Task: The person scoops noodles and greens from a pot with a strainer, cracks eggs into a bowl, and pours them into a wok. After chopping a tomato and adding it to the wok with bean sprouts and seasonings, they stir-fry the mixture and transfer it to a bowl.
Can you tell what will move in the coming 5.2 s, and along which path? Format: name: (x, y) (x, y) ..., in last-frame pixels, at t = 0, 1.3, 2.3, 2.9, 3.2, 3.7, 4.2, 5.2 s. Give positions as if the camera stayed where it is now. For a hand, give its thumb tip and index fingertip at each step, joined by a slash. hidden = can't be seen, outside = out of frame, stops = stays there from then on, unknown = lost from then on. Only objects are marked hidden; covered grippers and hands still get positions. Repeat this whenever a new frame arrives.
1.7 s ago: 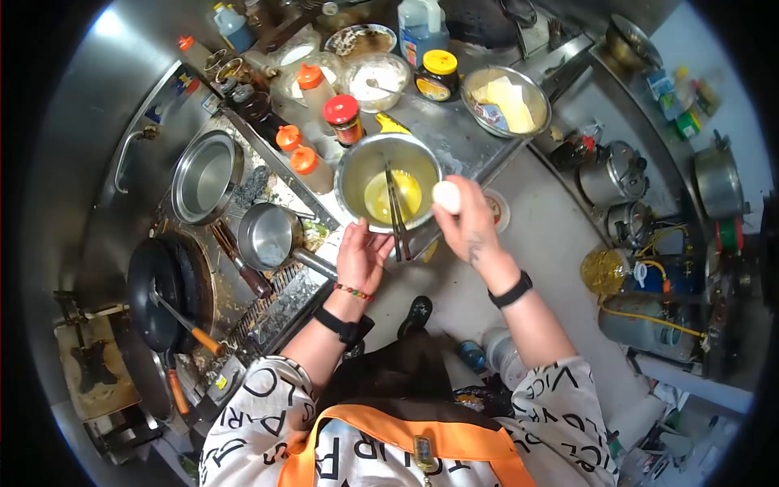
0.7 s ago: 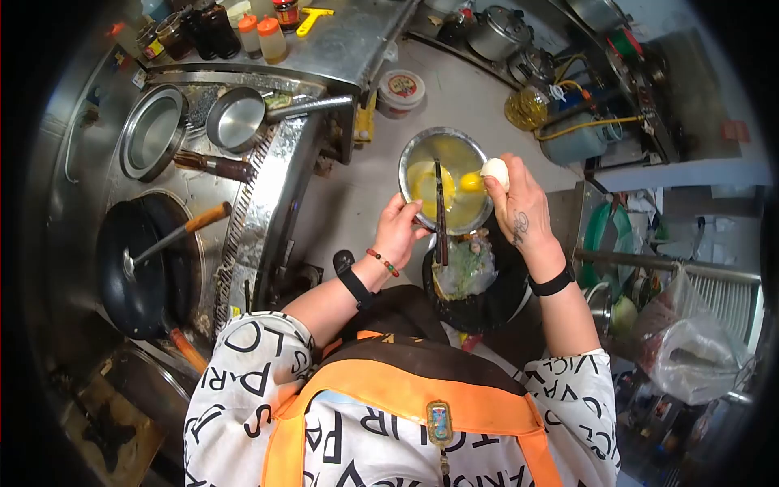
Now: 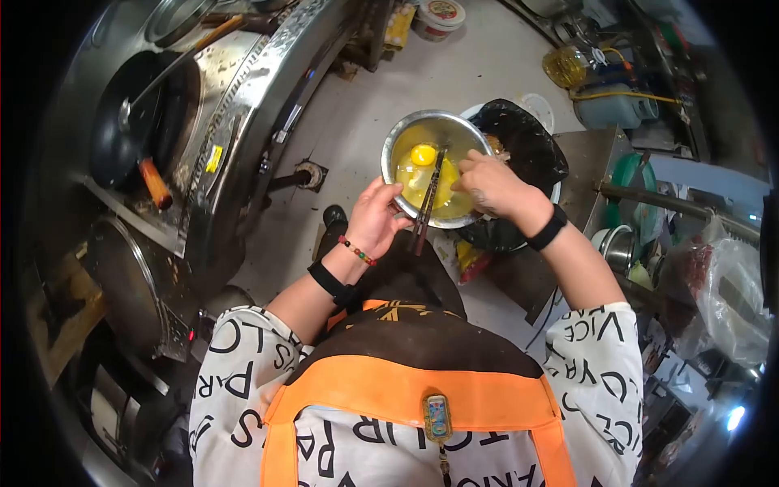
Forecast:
steel mixing bowl for eggs: (437, 168) (328, 191) (211, 283) (149, 315) (128, 305) (80, 206) (74, 155) outside
pair of dark chopsticks: (428, 202) (297, 242) (232, 307) (150, 321) (145, 326) (107, 234) hidden hidden
long steel ladle with wooden handle: (174, 68) (174, 68) (174, 68) (174, 68) (174, 68) (158, 78) (185, 52) (181, 55)
left hand: (398, 184)/(406, 175) (287, 225)/(295, 216) (205, 312)/(205, 310) (157, 341)/(156, 338) (135, 324)/(135, 321) (90, 231)/(81, 232) (75, 176)/(69, 179) outside
right hand: (468, 189)/(462, 185) (375, 231)/(354, 224) (266, 279)/(267, 277) (169, 284)/(173, 283) (158, 298)/(160, 293) (196, 58)/(196, 45) (244, 34)/(254, 26) (240, 43)/(224, 34)

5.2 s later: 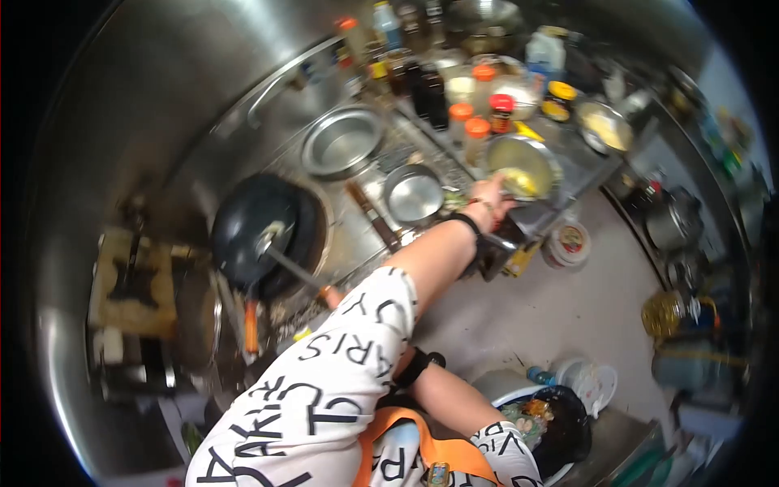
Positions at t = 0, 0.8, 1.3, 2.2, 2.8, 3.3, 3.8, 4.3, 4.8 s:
steel mixing bowl for eggs: (521, 169) (537, 150) stops
long steel ladle with wooden handle: (298, 270) (274, 294) (269, 296) hidden hidden (288, 245) stops
cleaver with black handle: hidden hidden hidden outside outside outside (214, 272) outside outside
chopped tomato and scallion pieces: hidden hidden hidden outside outside outside (265, 250) stops
left hand: (502, 176)/(499, 182) (216, 434)/(221, 443) (249, 393)/(268, 397) outside outside outside (209, 278)/(203, 261) (205, 339)/(201, 321) outside/(295, 478)
right hand: (335, 323)/(329, 298) (289, 350)/(295, 339) (254, 356)/(263, 351) outside outside outside (238, 317)/(250, 318) outside outside

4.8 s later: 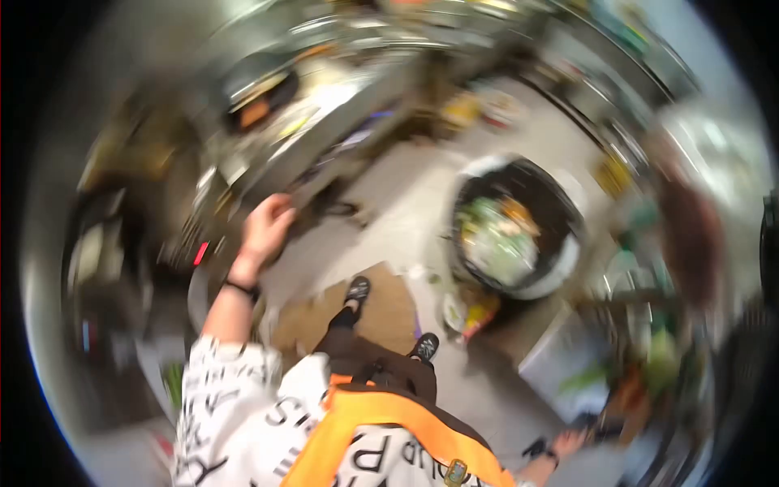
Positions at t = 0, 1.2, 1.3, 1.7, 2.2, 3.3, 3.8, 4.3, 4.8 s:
long steel ladle with wooden handle: (290, 62) (290, 62) (290, 62) (290, 62) (290, 62) (290, 62) (285, 51) (272, 43) (308, 31)
chopped tomato and scallion pieces: (260, 94) (260, 94) (260, 94) (260, 94) (260, 94) (260, 94) (260, 94) (236, 91) (238, 104)
handful of bean sprouts: hidden outside outside outside outside (266, 87) (262, 94) (263, 90) (258, 102)
left hand: (288, 215)/(285, 202) outside outside outside outside (222, 64)/(216, 61) (264, 103)/(270, 108) (273, 79)/(280, 80) (273, 76)/(274, 80)
right hand: (584, 429)/(589, 424) (264, 363)/(270, 362) (275, 354)/(279, 354) (275, 340)/(279, 342) (328, 320)/(337, 321) (322, 48)/(317, 43) (313, 38)/(314, 42) (309, 25)/(313, 30) (347, 3)/(356, 7)

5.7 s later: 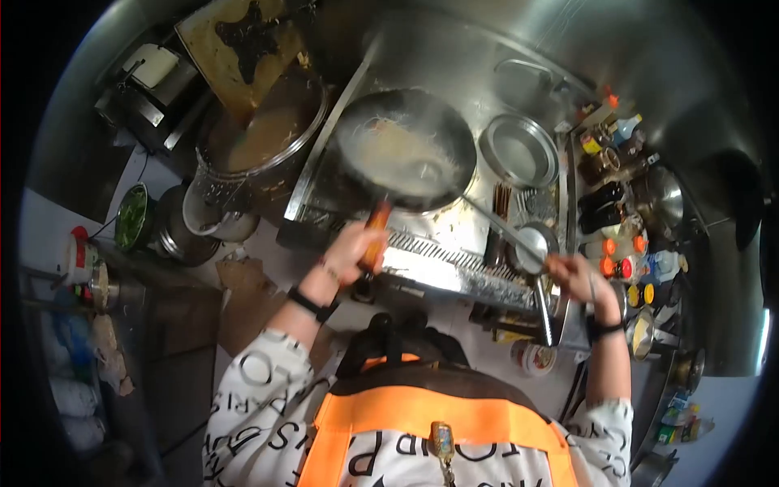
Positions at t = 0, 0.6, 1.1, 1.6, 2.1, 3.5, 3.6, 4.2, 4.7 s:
long steel ladle with wooden handle: (497, 223) (506, 195) (614, 204) (642, 269) (643, 277) hidden hidden (649, 285) (656, 290)
black wok with wooden handle: (405, 149) (412, 139) (413, 129) stops
handful of bean sprouts: (399, 153) (412, 131) stops
small metal seasoning spoon: hidden hidden hidden (635, 269) (643, 275) (658, 262) (662, 258) (648, 244) hidden
left hand: (388, 231)/(384, 238) (417, 222)/(409, 213) (594, 278)/(596, 263) (625, 314)/(624, 302) (623, 310)/(622, 297) unknown
right hand: (547, 263)/(542, 270) (523, 269)/(498, 267) (640, 291)/(643, 286) (639, 282)/(638, 283) (649, 292)/(647, 293) (663, 269)/(661, 270) (666, 266)/(664, 266) (655, 250)/(652, 251) (666, 292)/(667, 286)

